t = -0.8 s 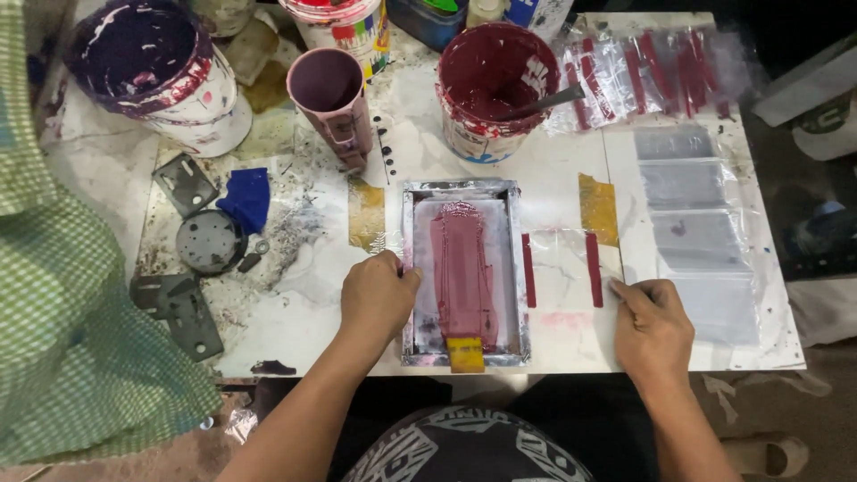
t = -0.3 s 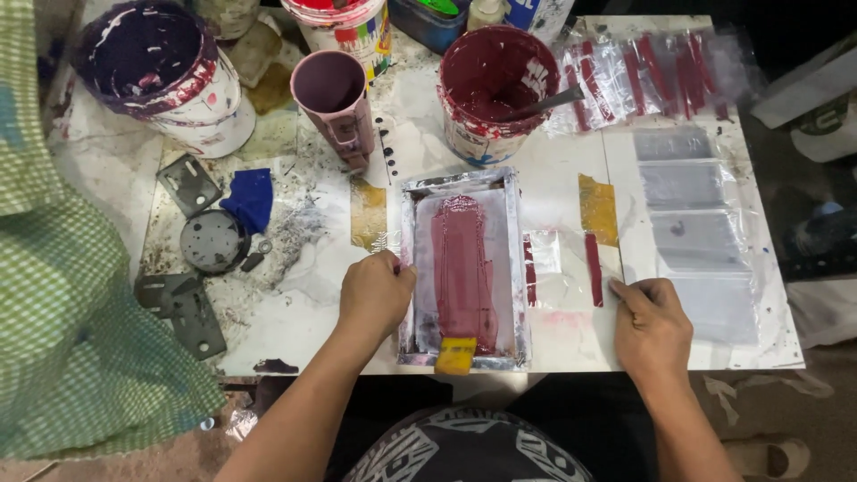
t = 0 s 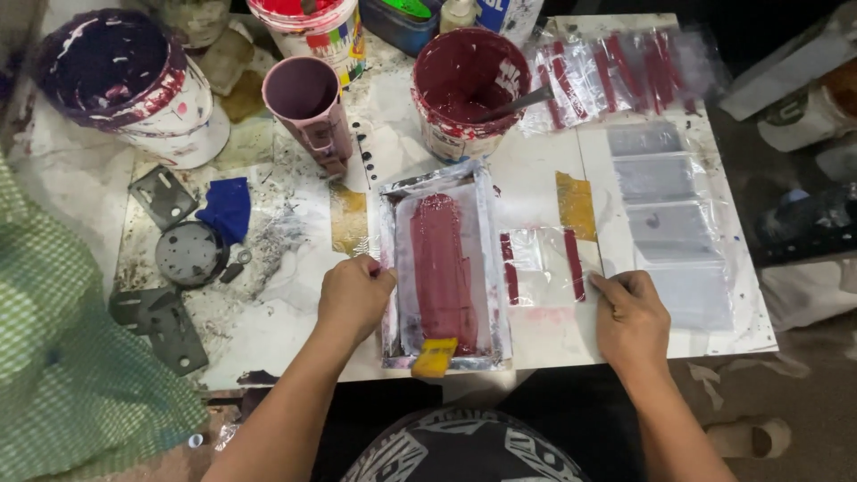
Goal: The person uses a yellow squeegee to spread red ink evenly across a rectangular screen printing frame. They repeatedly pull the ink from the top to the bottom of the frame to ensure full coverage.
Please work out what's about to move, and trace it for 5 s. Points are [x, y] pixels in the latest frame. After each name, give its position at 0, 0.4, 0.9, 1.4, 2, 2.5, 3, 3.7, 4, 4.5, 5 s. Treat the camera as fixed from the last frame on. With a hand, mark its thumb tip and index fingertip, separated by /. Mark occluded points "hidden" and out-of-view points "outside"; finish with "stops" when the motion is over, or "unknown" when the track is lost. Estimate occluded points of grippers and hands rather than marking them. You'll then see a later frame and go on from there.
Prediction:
rectangular screen printing frame: [441, 268] [382, 268] [335, 281] [356, 286] [393, 283] [395, 280] [387, 281] [366, 276] [364, 282] [366, 278] [324, 287]
yellow squeegee: [434, 356] [354, 369] [302, 369] [322, 365] [358, 357] [362, 355] [354, 354] [332, 353] [331, 360] [335, 357] [286, 365]
left hand: [393, 276]/[382, 279] [339, 278]/[328, 282] [272, 294]/[263, 310] [300, 292]/[290, 303] [335, 285]/[326, 293] [339, 285]/[330, 294] [332, 284]/[322, 295] [307, 282]/[299, 294] [309, 288]/[302, 301] [307, 285]/[297, 297] [264, 295]/[260, 303]

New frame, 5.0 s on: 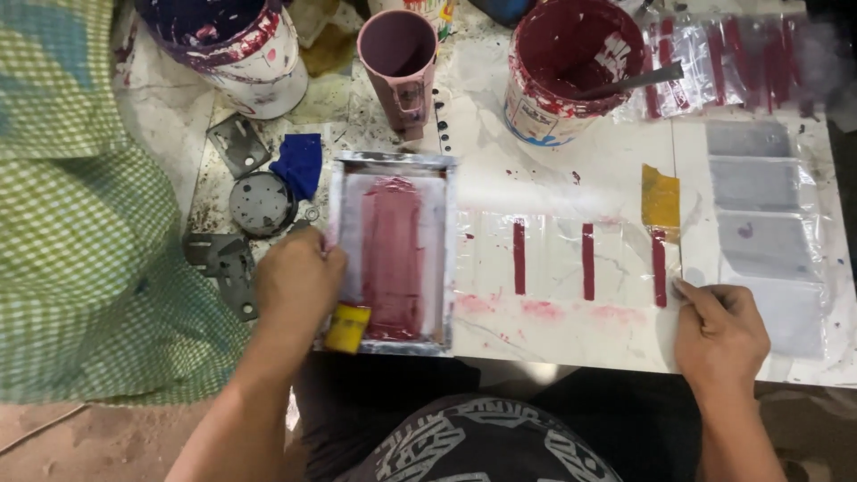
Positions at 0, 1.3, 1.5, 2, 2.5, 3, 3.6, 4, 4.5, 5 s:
rectangular screen printing frame: [391, 254] [454, 253] stops
yellow squeegee: [348, 327] [412, 325] [405, 326] [412, 326] [413, 326] [413, 326] [413, 326] [413, 326] [411, 325] [445, 272]
left hand: [333, 255]/[328, 262] [396, 252]/[388, 259] [391, 252]/[376, 259] [398, 252]/[385, 264] [399, 254]/[386, 263] [399, 253]/[386, 264] [402, 251]/[387, 263] [373, 268]/[369, 240] [418, 370]/[398, 264] [405, 367]/[385, 264]
right hand: [698, 303]/[683, 282] [697, 301]/[682, 280] [701, 303]/[683, 281] [701, 301]/[683, 280] [702, 301]/[683, 279] [698, 300]/[683, 279] [699, 304]/[682, 281] [747, 309]/[752, 287] [418, 358]/[413, 324] [442, 285]/[447, 276]

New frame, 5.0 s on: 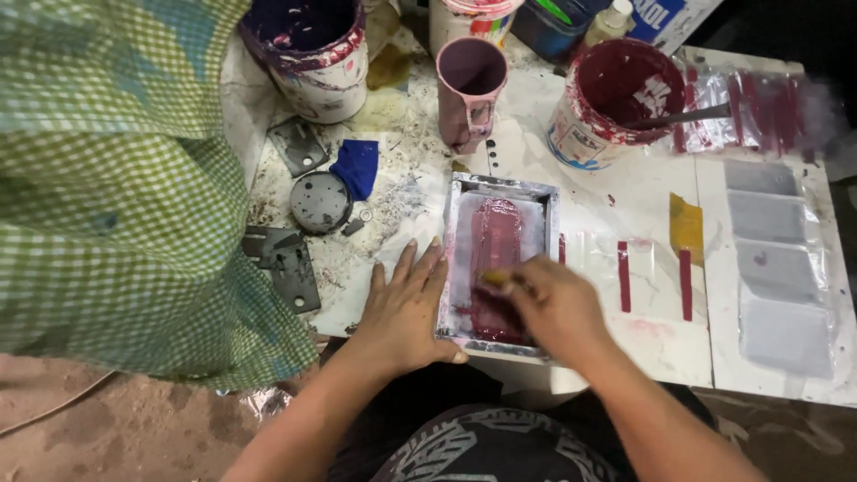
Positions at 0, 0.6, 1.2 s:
yellow squeegee: [495, 278] [508, 205] [504, 200]
left hand: [464, 364]/[443, 267] [482, 354]/[449, 268] [480, 353]/[451, 270]
right hand: [499, 289]/[504, 281] [521, 211]/[522, 202] [515, 206]/[511, 195]

